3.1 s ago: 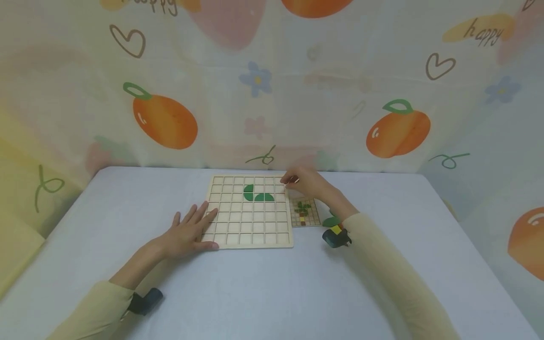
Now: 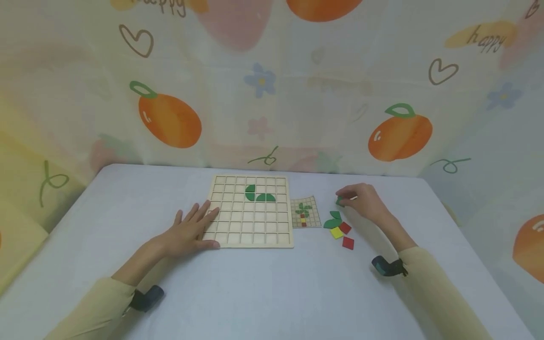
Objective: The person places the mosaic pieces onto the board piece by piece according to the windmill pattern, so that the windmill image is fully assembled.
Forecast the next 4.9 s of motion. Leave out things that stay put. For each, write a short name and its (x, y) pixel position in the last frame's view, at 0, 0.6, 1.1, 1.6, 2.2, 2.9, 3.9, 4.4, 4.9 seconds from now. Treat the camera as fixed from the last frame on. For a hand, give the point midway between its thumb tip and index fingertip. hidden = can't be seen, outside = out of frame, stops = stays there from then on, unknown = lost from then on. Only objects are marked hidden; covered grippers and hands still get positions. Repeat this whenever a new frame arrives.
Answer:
green quarter-circle mosaic piece: (340, 201) (323, 197) (305, 197) (294, 199) (279, 203) (264, 205) (259, 206) stops
right hand: (332, 198) (315, 193) (298, 194) (287, 195) (271, 199) (257, 202) (252, 205) (257, 204) (279, 203)

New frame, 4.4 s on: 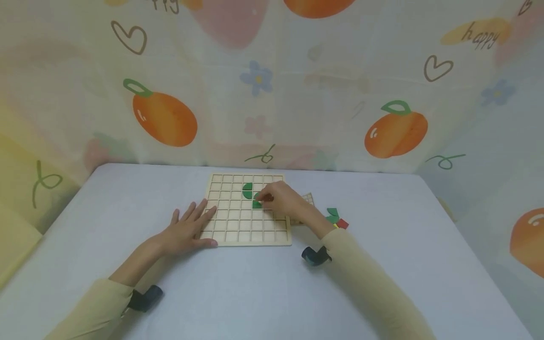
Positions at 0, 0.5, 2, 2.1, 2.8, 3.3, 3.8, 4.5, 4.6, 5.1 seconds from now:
green quarter-circle mosaic piece: (332, 212) hidden (332, 211) (332, 212) (334, 214) (335, 204) (316, 203) (296, 208) (293, 208) (277, 208)
right hand: (255, 203) (276, 201) (325, 209) (326, 210) (326, 214) (325, 206) (311, 202) (291, 206) (287, 207) (273, 207)

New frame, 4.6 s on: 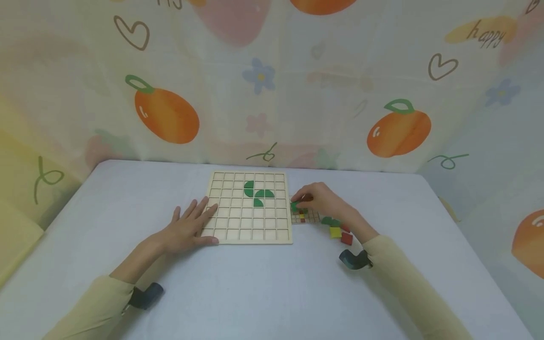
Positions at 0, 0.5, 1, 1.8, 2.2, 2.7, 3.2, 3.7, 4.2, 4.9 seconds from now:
green quarter-circle mosaic piece: (294, 207) (278, 207) (265, 211) (261, 211) stops
right hand: (289, 205) (274, 205) (261, 207) (255, 211) (255, 210) (254, 210) (255, 210) (267, 201) (292, 200) (317, 214)

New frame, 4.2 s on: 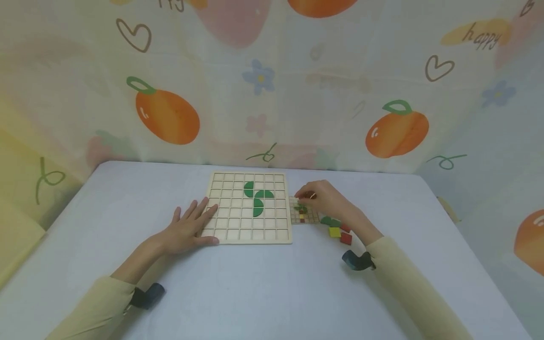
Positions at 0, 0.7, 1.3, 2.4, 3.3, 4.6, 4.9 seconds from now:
green quarter-circle mosaic piece: (326, 220) (326, 220) (325, 220) (326, 210) (302, 202) (255, 201) (253, 199)
right hand: (291, 201) (317, 214) (317, 219) (316, 208) (294, 202) (251, 200) (247, 198)

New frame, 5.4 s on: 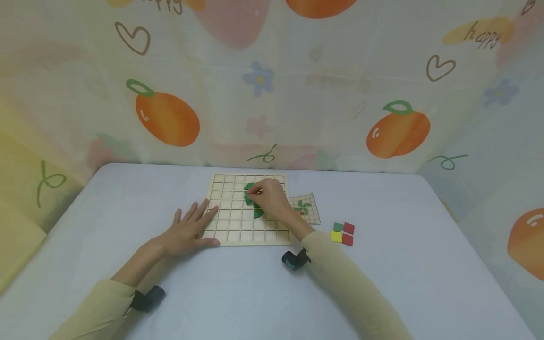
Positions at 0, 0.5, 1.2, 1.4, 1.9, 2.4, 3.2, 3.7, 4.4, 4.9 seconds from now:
right hand: (244, 196) (244, 199) (242, 201) (242, 200) (245, 198) (259, 197) (293, 202) (312, 211) (327, 221) (328, 225)

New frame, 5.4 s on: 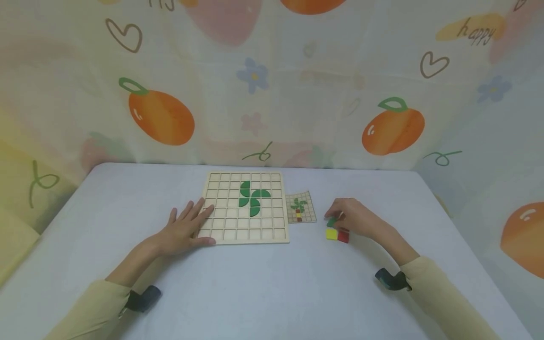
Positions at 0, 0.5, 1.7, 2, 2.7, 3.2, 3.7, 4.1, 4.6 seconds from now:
green quarter-circle mosaic piece: (332, 222) (325, 212) (287, 198) (277, 198) (244, 193) (233, 201) stops
right hand: (323, 222) (318, 211) (282, 198) (271, 197) (242, 199) (229, 199) (229, 197) (229, 198) (233, 194)

